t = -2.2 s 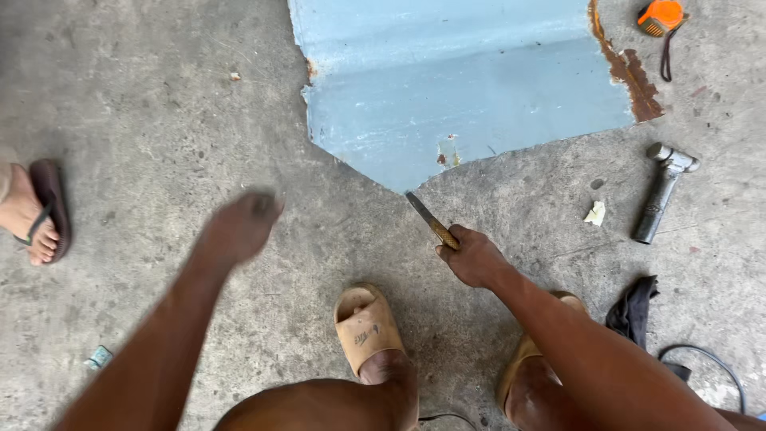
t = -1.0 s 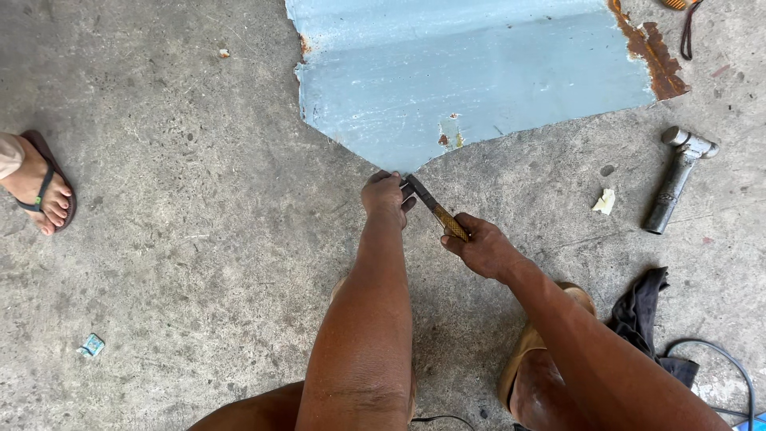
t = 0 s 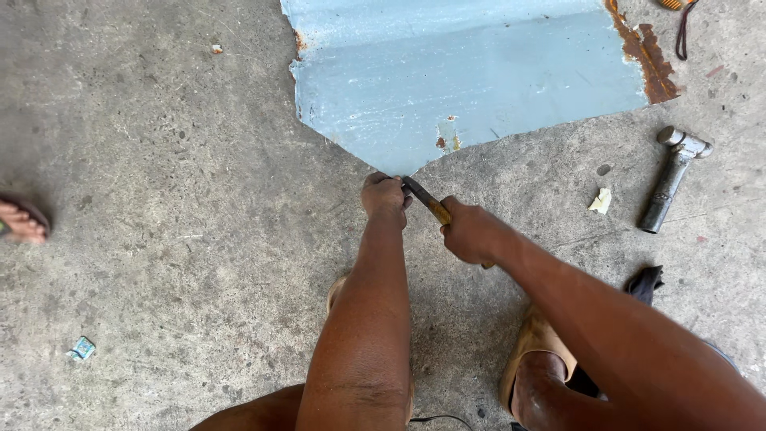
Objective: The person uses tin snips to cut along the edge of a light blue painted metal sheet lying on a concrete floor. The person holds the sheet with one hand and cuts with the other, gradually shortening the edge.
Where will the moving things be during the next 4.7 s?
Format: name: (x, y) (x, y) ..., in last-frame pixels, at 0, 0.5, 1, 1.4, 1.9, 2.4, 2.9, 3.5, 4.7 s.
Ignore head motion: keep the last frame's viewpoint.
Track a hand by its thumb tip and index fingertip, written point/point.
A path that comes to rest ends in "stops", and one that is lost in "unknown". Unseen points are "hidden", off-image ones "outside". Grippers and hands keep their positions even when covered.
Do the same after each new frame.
yellow-handled pliers (snips): (438, 211) (460, 219) (445, 215) (444, 212) (446, 202) (456, 217) (449, 212) (448, 211) (475, 218)
right hand: (443, 234)/(440, 214) (459, 231)/(459, 214) (447, 234)/(445, 211) (445, 235)/(444, 206) (451, 222)/(446, 202) (456, 232)/(457, 206) (453, 231)/(450, 202) (453, 235)/(447, 201) (480, 233)/(476, 210)

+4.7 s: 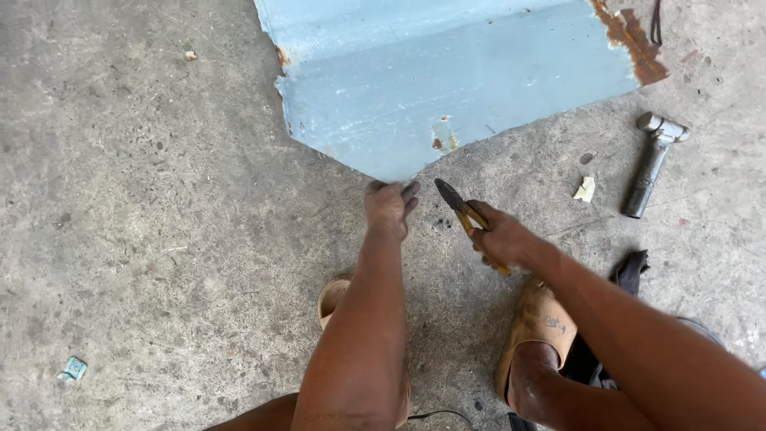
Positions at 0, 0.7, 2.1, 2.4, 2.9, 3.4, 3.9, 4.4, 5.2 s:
yellow-handled pliers (snips): (467, 217) (576, 197) (462, 212) (457, 211) (457, 214) (455, 216) (464, 220) (466, 214) (442, 196)
light blue rusty metal sheet: (448, 65) (468, 38) (446, 61) (447, 62) stops
left hand: (398, 188)/(387, 179) (432, 138)/(435, 146) (409, 187)/(404, 187) (402, 187)/(399, 187) (403, 187)/(398, 189) (403, 187)/(399, 189) (452, 194)/(441, 201) (451, 189)/(446, 198) (406, 180)/(404, 185)
right hand: (473, 232)/(467, 208) (599, 227)/(596, 221) (481, 232)/(474, 217) (474, 233)/(467, 218) (472, 235)/(464, 219) (468, 237)/(461, 220) (470, 240)/(463, 213) (465, 228)/(459, 208) (487, 195)/(473, 225)

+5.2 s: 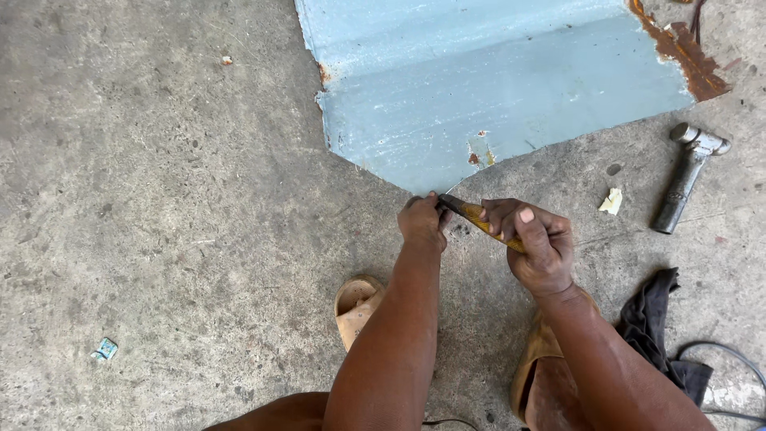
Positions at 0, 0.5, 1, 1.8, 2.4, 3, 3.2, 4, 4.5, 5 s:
yellow-handled pliers (snips): (475, 214) (470, 188) (475, 196) (505, 176) (503, 183) (505, 201) (504, 202) (486, 161) (539, 166) (530, 163)
right hand: (523, 215)/(507, 243) (465, 178)/(469, 165) (503, 199)/(498, 204) (544, 167)/(546, 170) (535, 183)/(553, 186) (544, 206)/(545, 202) (538, 211)/(537, 209) (481, 120)/(487, 115) (611, 144)/(590, 150) (591, 143)/(579, 148)

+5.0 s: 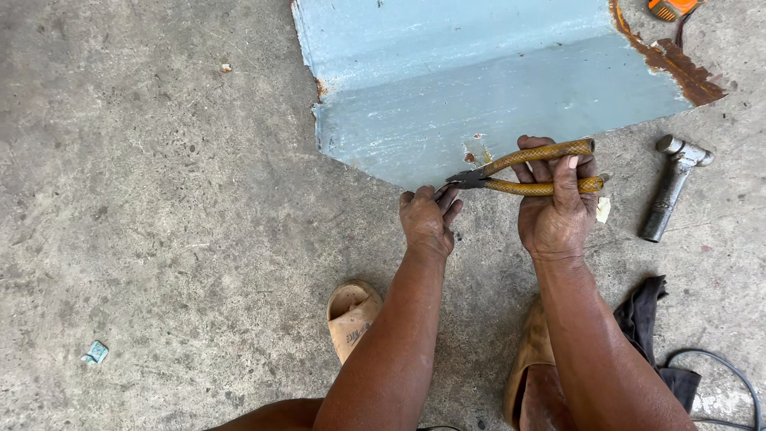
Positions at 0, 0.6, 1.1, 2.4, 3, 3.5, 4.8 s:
yellow-handled pliers (snips): (512, 172) (506, 200) (459, 153) (499, 309) (463, 247) (464, 243) (460, 224)
light blue rusty metal sheet: (479, 77) (481, 78) (481, 86) (470, 80) (468, 89) (469, 89) (461, 87)
left hand: (430, 188)/(424, 190) (430, 187)/(424, 189) (437, 208)/(430, 204) (416, 201)/(419, 199) (416, 200)/(411, 203) stops
right hand: (570, 154)/(560, 158) (549, 198)/(540, 192) (444, 93)/(445, 114) (492, 345)/(495, 336) (475, 279)/(473, 275) (477, 273)/(476, 270) (470, 246)/(474, 241)

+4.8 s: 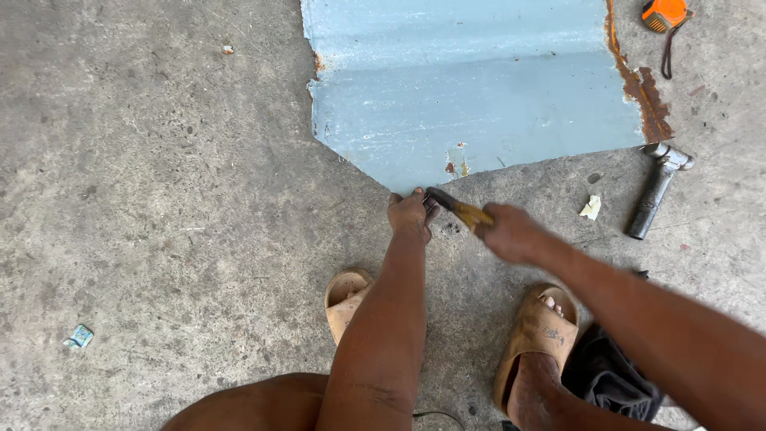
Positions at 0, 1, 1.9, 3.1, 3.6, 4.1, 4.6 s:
yellow-handled pliers (snips): (463, 212) (458, 225) (456, 225) (465, 230) (463, 224) (448, 192) (491, 211)
left hand: (418, 190)/(409, 191) (407, 185)/(401, 187) (409, 183)/(403, 183) (458, 200)/(445, 204) (463, 199)/(448, 200) (443, 173)/(451, 186) (447, 185)/(462, 196)
right hand: (473, 233)/(476, 228) (462, 242)/(466, 252) (457, 247)/(466, 255) (462, 261)/(469, 247) (478, 240)/(464, 241) (447, 170)/(454, 206) (566, 181)/(521, 180)

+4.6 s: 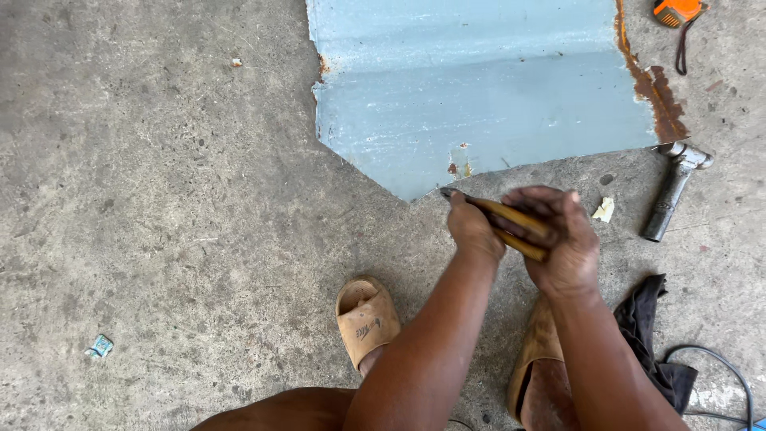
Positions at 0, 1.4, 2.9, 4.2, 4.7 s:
yellow-handled pliers (snips): (500, 220) (463, 223) (516, 254) (462, 243) (464, 239)
left hand: (455, 193)/(471, 204) (475, 229)/(467, 209) (433, 189)/(428, 189) (420, 190)/(424, 196) (422, 192)/(422, 196)
right hand: (576, 191)/(530, 190) (577, 223)/(573, 227) (501, 240)/(501, 235) (463, 265)/(460, 245) (470, 254)/(467, 238)

